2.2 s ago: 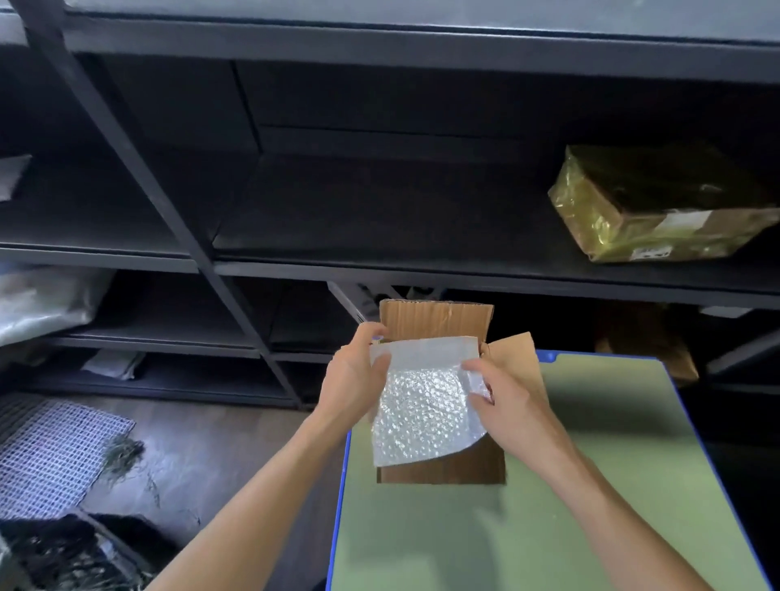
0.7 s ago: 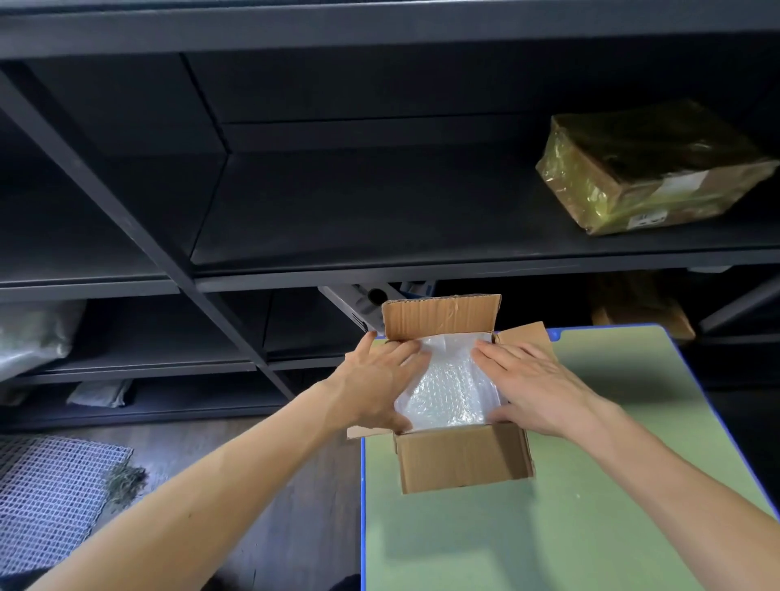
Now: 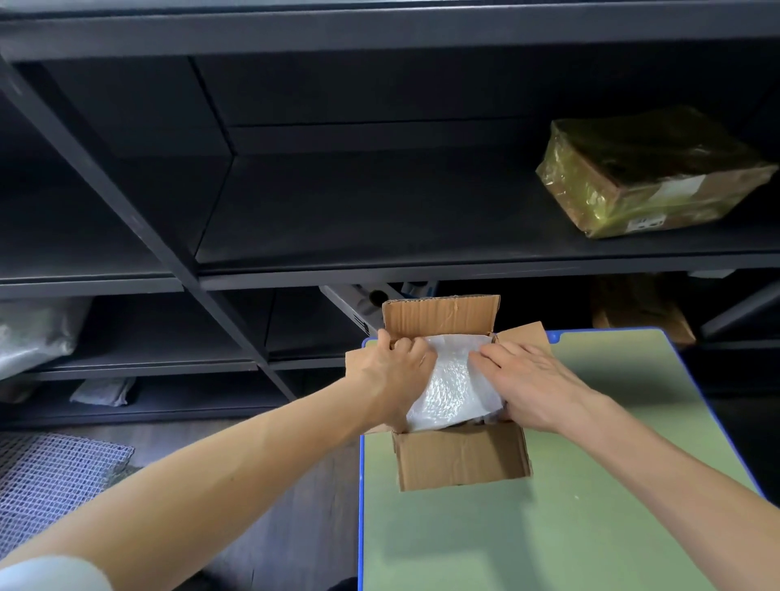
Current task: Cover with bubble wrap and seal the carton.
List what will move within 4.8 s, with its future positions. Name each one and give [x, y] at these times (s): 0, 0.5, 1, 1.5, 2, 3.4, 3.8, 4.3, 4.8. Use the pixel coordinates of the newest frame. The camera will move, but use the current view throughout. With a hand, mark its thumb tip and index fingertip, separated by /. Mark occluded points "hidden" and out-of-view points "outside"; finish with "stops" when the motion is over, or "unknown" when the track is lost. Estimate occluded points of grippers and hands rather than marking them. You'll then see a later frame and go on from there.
left hand: [408, 418]/[426, 345] [400, 399]/[416, 348] [412, 428]/[406, 353] [411, 419]/[410, 354] [433, 414]/[411, 352] [383, 389]/[369, 346] [453, 401]/[436, 349] [454, 396]/[448, 361] [466, 404]/[461, 370]
right hand: [500, 401]/[471, 359] [471, 401]/[469, 353] [475, 414]/[469, 350] [479, 393]/[468, 354] [457, 420]/[457, 381] [489, 381]/[485, 336] [471, 391]/[467, 353] [465, 403]/[469, 366] [485, 414]/[480, 382]

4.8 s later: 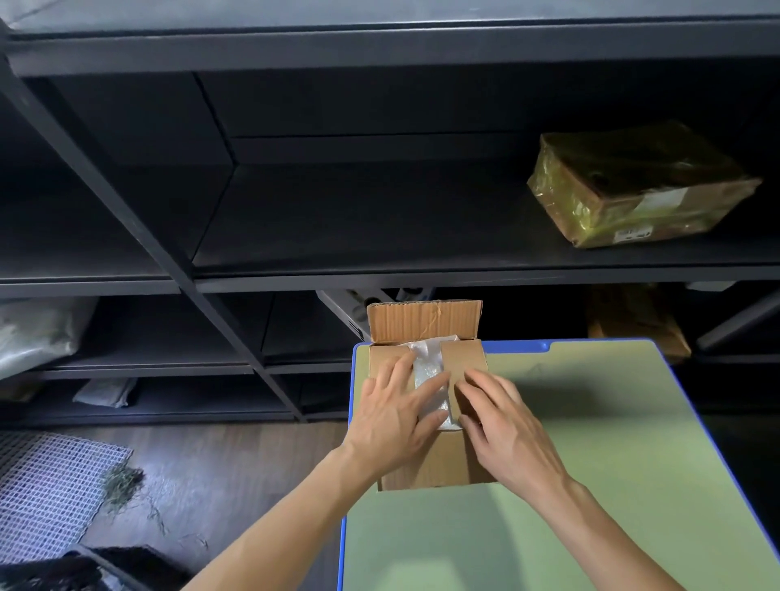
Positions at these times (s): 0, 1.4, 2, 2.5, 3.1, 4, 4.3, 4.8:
small brown cardboard carton: [444, 430] [436, 410] [449, 403] [436, 406] [437, 406] [431, 401] [431, 401] [428, 410]
left hand: [444, 407]/[442, 374] [413, 390]/[418, 375] [440, 396]/[429, 355] [407, 402]/[400, 368] [433, 431]/[404, 358] [424, 440]/[421, 343] [436, 441]/[421, 345] [406, 401]/[403, 397]
right hand: [465, 417]/[461, 386] [470, 403]/[467, 377] [468, 374]/[462, 315] [469, 406]/[462, 369] [461, 418]/[463, 372] [445, 436]/[452, 344] [441, 439]/[454, 352] [459, 405]/[464, 388]

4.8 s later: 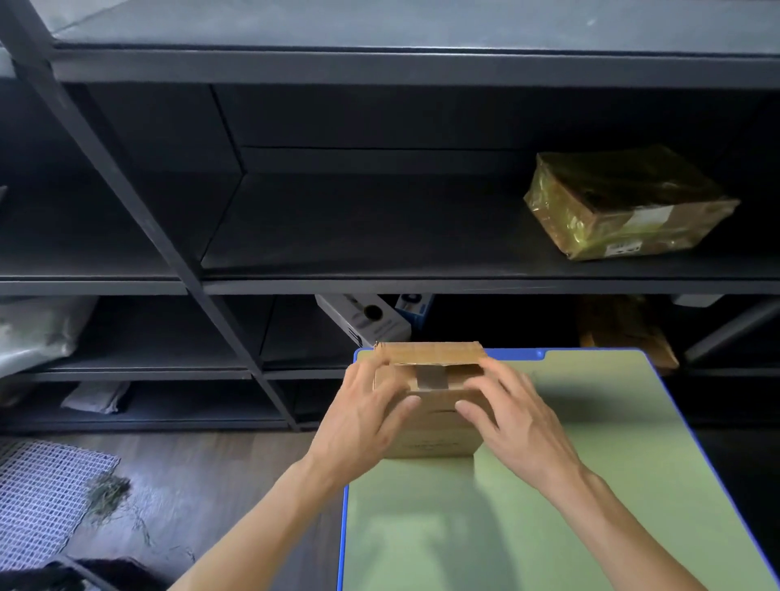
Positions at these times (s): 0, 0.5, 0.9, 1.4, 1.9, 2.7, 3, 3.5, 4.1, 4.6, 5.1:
small brown cardboard carton: [433, 407] [437, 421] [436, 416] [431, 408] [433, 402] [432, 403] [433, 399] [403, 390] [434, 400] [434, 404] [440, 416]
left hand: [412, 398]/[408, 395] [419, 410]/[423, 401] [428, 428]/[417, 384] [424, 397]/[412, 365] [423, 391]/[423, 357] [435, 434]/[418, 362] [426, 433]/[431, 344] [399, 428]/[398, 341] [440, 436]/[434, 350] [439, 437]/[429, 353] [437, 398]/[431, 344]
right hand: [462, 403]/[466, 388] [457, 413]/[448, 409] [452, 436]/[449, 394] [449, 392]/[455, 324] [454, 396]/[449, 358] [434, 424]/[452, 361] [443, 436]/[449, 351] [405, 421]/[420, 340] [440, 431]/[457, 352] [441, 430]/[458, 352] [458, 387]/[459, 339]

